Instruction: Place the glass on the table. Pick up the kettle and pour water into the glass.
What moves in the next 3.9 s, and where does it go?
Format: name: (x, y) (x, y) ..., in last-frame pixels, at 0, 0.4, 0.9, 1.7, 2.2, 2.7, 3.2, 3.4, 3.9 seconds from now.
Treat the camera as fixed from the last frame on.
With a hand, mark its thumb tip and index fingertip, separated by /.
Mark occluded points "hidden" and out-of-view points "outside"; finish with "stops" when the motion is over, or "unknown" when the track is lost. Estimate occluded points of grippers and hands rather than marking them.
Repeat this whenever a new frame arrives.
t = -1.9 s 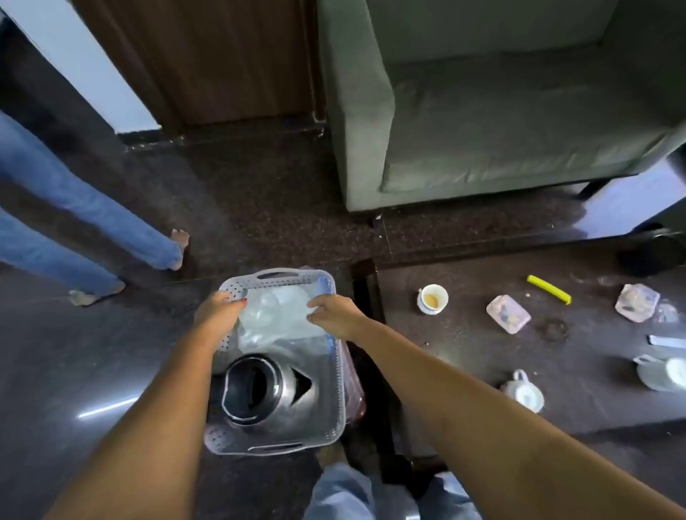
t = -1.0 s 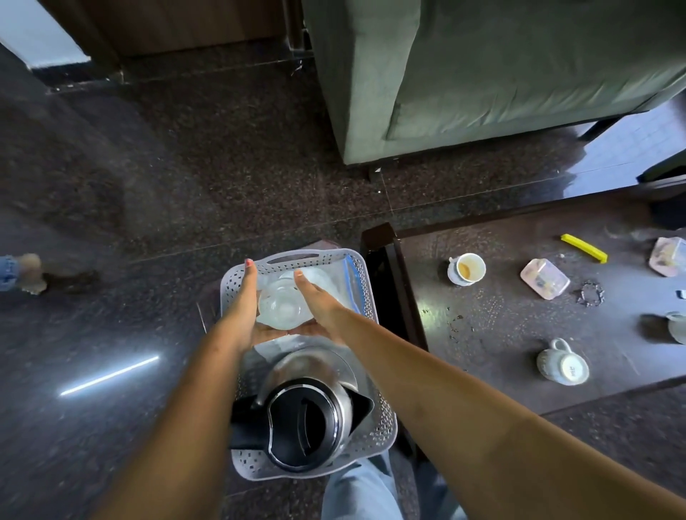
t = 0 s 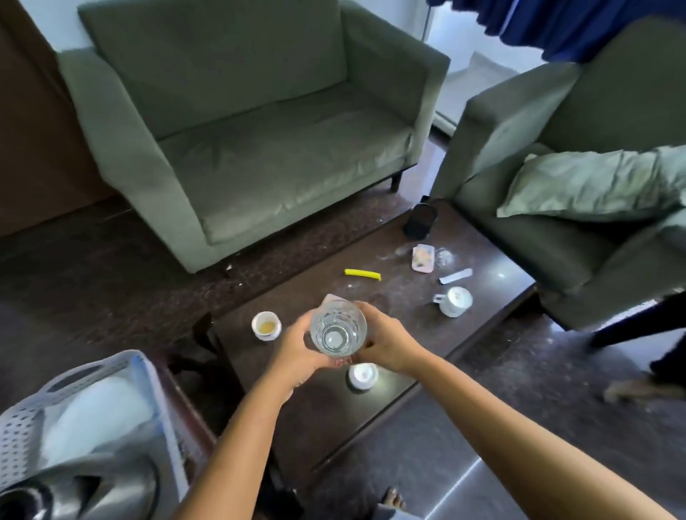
clear drinking glass: (338, 328) (402, 309) (400, 292) (382, 308) (382, 308) (386, 291) (385, 297) stops
left hand: (346, 366)/(336, 316) (420, 339)/(408, 294) (418, 304)/(398, 274) (397, 308)/(382, 287) (381, 305)/(376, 288) (370, 321)/(374, 311) (270, 414)/(279, 394) (195, 479)/(201, 455) outside
right hand: (346, 357)/(341, 304) (410, 337)/(406, 290) (407, 300)/(405, 271) (392, 300)/(388, 284) (400, 301)/(391, 281) (400, 311)/(383, 284) (309, 373)/(284, 355) (245, 426)/(225, 410) (124, 479)/(115, 484)

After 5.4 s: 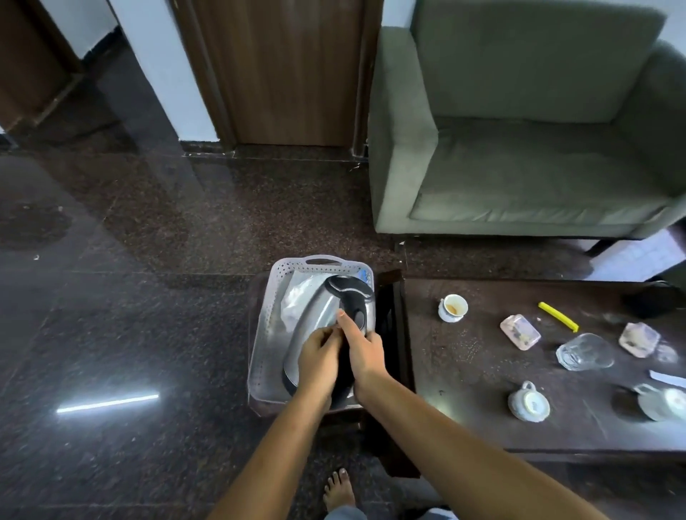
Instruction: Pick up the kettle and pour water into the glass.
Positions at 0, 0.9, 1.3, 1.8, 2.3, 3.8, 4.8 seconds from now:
steel kettle with black handle: (325, 327) (658, 387) (674, 387) (666, 389) (665, 395) (682, 404) (685, 402)
left hand: (341, 326)/(349, 337) outside outside outside outside outside outside
right hand: (334, 313)/(337, 330) outside outside outside outside (678, 340)/outside (668, 334)/outside

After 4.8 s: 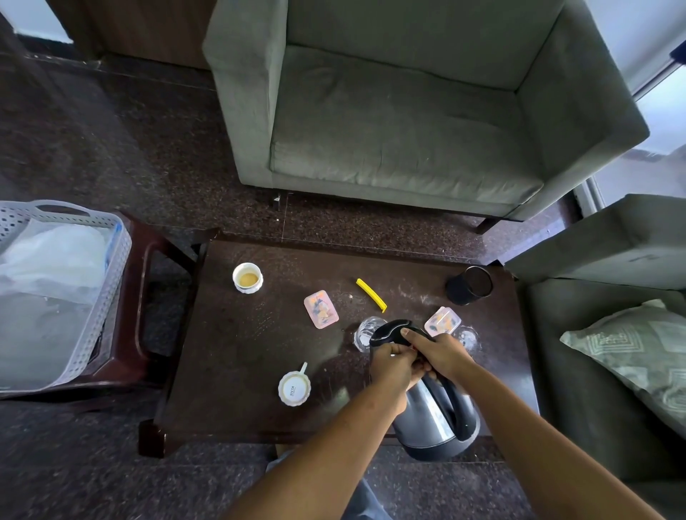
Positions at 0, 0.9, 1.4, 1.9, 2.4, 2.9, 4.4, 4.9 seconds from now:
steel kettle with black handle: (426, 397) (439, 404) (446, 407) (448, 408) (451, 409) (455, 409) stops
left hand: (416, 351)/(422, 349) (424, 354)/(431, 357) (431, 352)/(439, 356) (431, 354)/(439, 358) (435, 352)/(446, 357) (436, 353)/(448, 358) (434, 351)/(446, 352) (437, 349)/(448, 352)
right hand: (402, 330)/(416, 360) (411, 332)/(427, 361) (418, 332)/(440, 369) (418, 332)/(435, 366) (419, 331)/(435, 364) (421, 331)/(445, 367) stops

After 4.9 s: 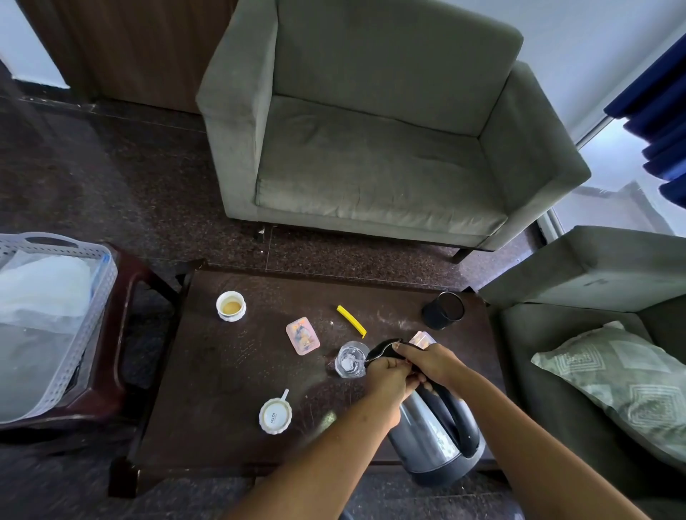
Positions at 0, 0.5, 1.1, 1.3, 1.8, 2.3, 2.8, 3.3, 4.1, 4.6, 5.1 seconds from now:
steel kettle with black handle: (430, 420) (430, 418) (430, 418) (431, 418) (432, 417) (433, 415) (430, 413) (430, 412) (426, 410) (426, 410) (407, 423)
left hand: (409, 366)/(418, 367) (409, 363)/(417, 364) (411, 363)/(417, 362) (410, 364)/(418, 363) (410, 363)/(417, 361) (410, 361)/(418, 359) (408, 356)/(415, 358) (407, 356)/(414, 356) (406, 354)/(412, 355) (408, 355)/(415, 357) (414, 384)/(411, 384)
right hand: (394, 345)/(418, 378) (394, 343)/(415, 373) (393, 343)/(415, 375) (392, 343)/(416, 375) (392, 342)/(416, 374) (392, 340)/(418, 368) (389, 338)/(412, 367) (390, 336)/(415, 366) (389, 335)/(414, 364) (391, 335)/(414, 363) (401, 357)/(412, 392)

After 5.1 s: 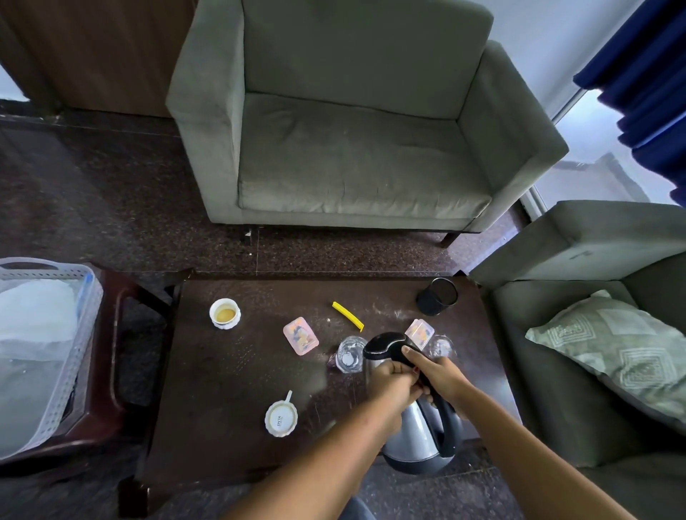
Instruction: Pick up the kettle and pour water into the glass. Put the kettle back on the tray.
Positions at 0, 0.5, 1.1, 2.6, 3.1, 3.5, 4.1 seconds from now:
steel kettle with black handle: (413, 413) (386, 409) (271, 519) outside outside outside outside
left hand: (415, 374)/(413, 375) (410, 384)/(390, 402) (287, 440)/(264, 429) outside outside outside outside
right hand: (401, 348)/(415, 382) (410, 373)/(391, 410) (273, 476)/(251, 480) outside outside outside outside/(2, 332)

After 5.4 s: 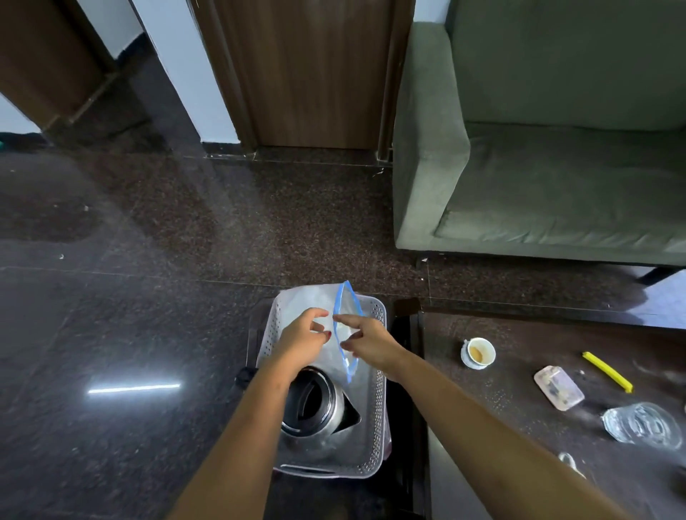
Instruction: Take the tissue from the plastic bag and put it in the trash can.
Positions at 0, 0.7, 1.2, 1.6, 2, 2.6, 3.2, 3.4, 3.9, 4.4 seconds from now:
clear plastic bag with blue zip: (319, 319) (360, 299) (454, 325) (470, 337) (427, 308) (365, 320) (350, 325) (350, 326) (324, 324) (327, 330)
white tissue: hidden hidden hidden hidden (416, 316) (425, 315) (425, 335) (426, 342) (413, 330) (419, 331)
left hand: (328, 331)/(328, 312) (384, 307)/(403, 283) (484, 364)/(516, 341) (464, 353)/(491, 329) (398, 334)/(399, 290) (346, 335)/(356, 282) (342, 349)/(360, 305) (345, 352)/(360, 315) (356, 352)/(355, 321) (349, 339)/(336, 311)
right hand: (345, 344)/(332, 317) (398, 315)/(402, 291) (488, 343)/(486, 363) unknown

